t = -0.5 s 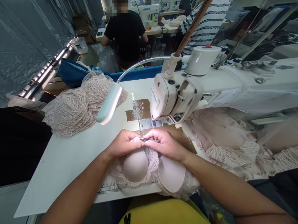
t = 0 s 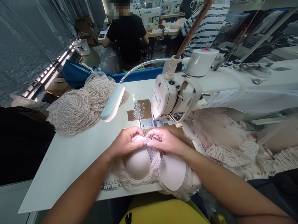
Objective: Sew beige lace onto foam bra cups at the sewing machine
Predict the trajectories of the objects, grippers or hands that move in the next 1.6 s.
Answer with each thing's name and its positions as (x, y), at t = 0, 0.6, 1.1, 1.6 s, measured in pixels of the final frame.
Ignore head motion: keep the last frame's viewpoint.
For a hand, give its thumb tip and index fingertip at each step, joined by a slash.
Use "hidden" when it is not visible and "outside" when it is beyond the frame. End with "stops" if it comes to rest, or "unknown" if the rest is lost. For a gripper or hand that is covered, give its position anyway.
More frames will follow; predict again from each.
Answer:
dark metal thread snips: (153, 138) (157, 136) (157, 131) (157, 141)
left hand: (146, 142)/(142, 138) (142, 142)/(142, 134) (146, 141)/(144, 143) (149, 144)/(151, 144)
right hand: (147, 142)/(149, 140) (150, 140)/(151, 142) (154, 136)/(150, 132) (154, 145)/(151, 142)

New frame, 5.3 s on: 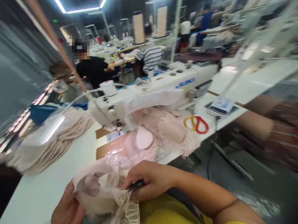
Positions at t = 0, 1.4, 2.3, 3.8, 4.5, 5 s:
dark metal thread snips: (136, 185) (87, 168) (130, 149) (141, 149) stops
foam cup with beige lace: (105, 190) (89, 190) (83, 196) (56, 183) stops
foam cup with beige lace: (131, 146) (131, 146) (131, 146) hidden (106, 209) (105, 192)
left hand: (75, 181)/(86, 177) (89, 177)/(91, 172) (69, 172)/(75, 165) (75, 193)/(69, 169) (96, 218)/(99, 177) (97, 198)/(108, 192)
right hand: (132, 204)/(124, 197) (84, 167)/(95, 173) (127, 149)/(126, 146) unknown

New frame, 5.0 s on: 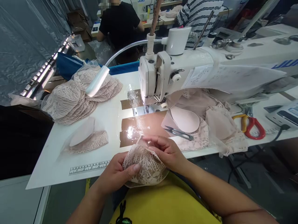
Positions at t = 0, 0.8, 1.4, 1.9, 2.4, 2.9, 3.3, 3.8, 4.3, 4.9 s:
foam cup with beige lace: (144, 164) (141, 154) (134, 157) (134, 155) (134, 154) (140, 153) (143, 153) (145, 152) (147, 154) (163, 156)
left hand: (138, 167)/(144, 164) (145, 169)/(147, 155) (134, 163)/(140, 161) (135, 165)/(130, 166) (136, 155)/(137, 144) (135, 149)/(138, 152) (137, 144)/(136, 153) (141, 148)/(139, 153) (146, 154)/(143, 150) (129, 152)/(127, 150)
right hand: (152, 146)/(144, 139) (150, 143)/(157, 151) (143, 160)/(146, 165) (140, 162)/(144, 161) (141, 150)/(145, 153) (143, 145)/(146, 150) (142, 146)/(143, 144) (147, 138)/(147, 142) (147, 143)/(150, 148) (168, 131)/(165, 137)

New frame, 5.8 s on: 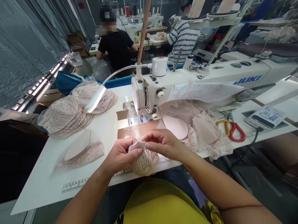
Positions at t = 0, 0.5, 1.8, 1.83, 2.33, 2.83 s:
foam cup with beige lace: (144, 159) (146, 156) (130, 131) (130, 130) (129, 131) (128, 126)
left hand: (143, 150)/(138, 154) (144, 146)/(142, 149) (147, 141)/(142, 147) (147, 141)/(141, 148) (141, 128)/(144, 125) (140, 125)/(143, 123)
right hand: (145, 143)/(143, 143) (145, 143)/(149, 147) (150, 135)/(148, 136) (150, 135)/(148, 136) (149, 128)/(143, 127) (149, 127)/(143, 125)

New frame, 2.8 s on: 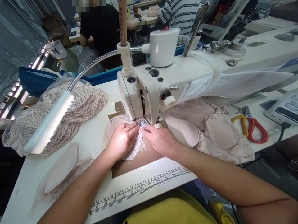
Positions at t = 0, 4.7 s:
foam cup with beige lace: (64, 173) (155, 194)
foam cup with beige lace: (123, 135) (52, 178)
left hand: (138, 133)/(141, 128) outside/(143, 189)
right hand: (149, 134)/(142, 131) (169, 206)/(152, 182)

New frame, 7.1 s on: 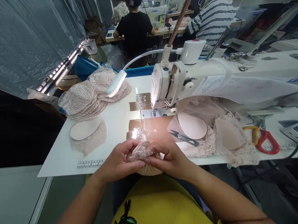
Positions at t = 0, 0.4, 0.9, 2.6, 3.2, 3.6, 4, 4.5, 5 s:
foam cup with beige lace: (145, 159) (145, 160) (146, 159) (134, 121) (139, 118) (139, 117) (140, 115) (142, 113) (140, 112)
left hand: (144, 162)/(145, 151) (143, 160)/(146, 153) (145, 148)/(145, 152) (148, 122)/(148, 127) unknown
right hand: (145, 160)/(144, 162) (145, 145)/(148, 150) (148, 145)/(152, 149) (171, 121)/(162, 120) (160, 125)/(155, 124) (161, 123)/(156, 123) (162, 121)/(156, 121) (162, 120)/(157, 119) (164, 123)/(156, 118)

